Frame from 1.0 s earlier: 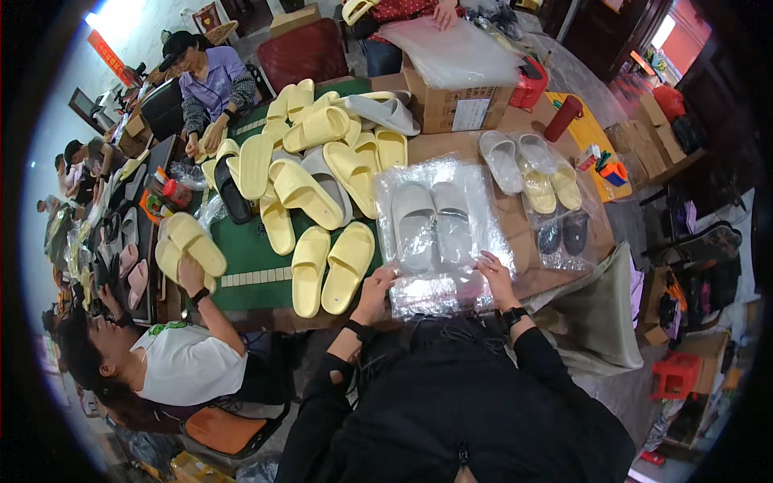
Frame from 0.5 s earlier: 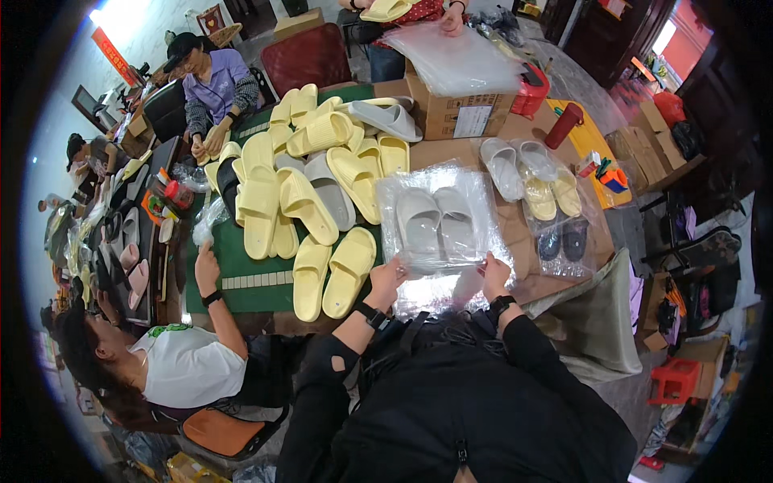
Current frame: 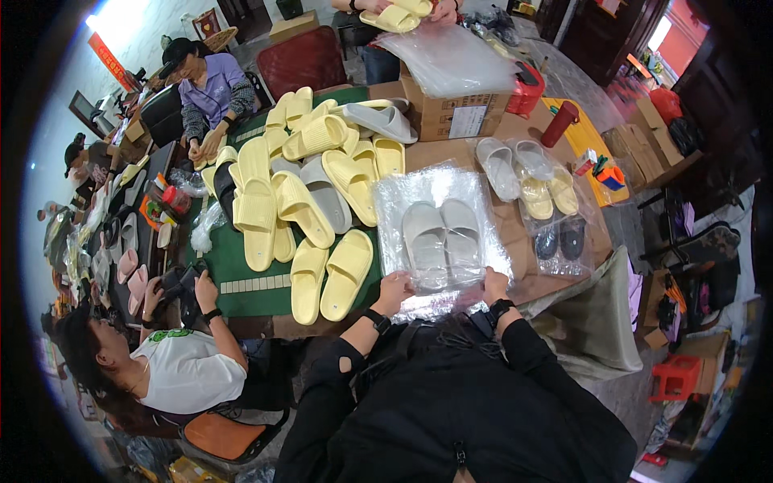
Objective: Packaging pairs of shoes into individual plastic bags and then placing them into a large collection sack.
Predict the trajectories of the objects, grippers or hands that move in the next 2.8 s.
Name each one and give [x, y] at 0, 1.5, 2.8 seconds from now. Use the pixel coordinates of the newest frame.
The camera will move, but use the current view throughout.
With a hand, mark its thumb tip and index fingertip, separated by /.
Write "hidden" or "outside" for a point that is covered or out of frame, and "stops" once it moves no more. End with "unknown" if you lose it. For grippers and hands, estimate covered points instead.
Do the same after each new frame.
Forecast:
left hand: [409, 277]/[410, 273] [421, 281]/[424, 271] [432, 316]/[445, 302]
right hand: [489, 265]/[484, 275] [480, 268]/[465, 273] [473, 256]/[479, 245]

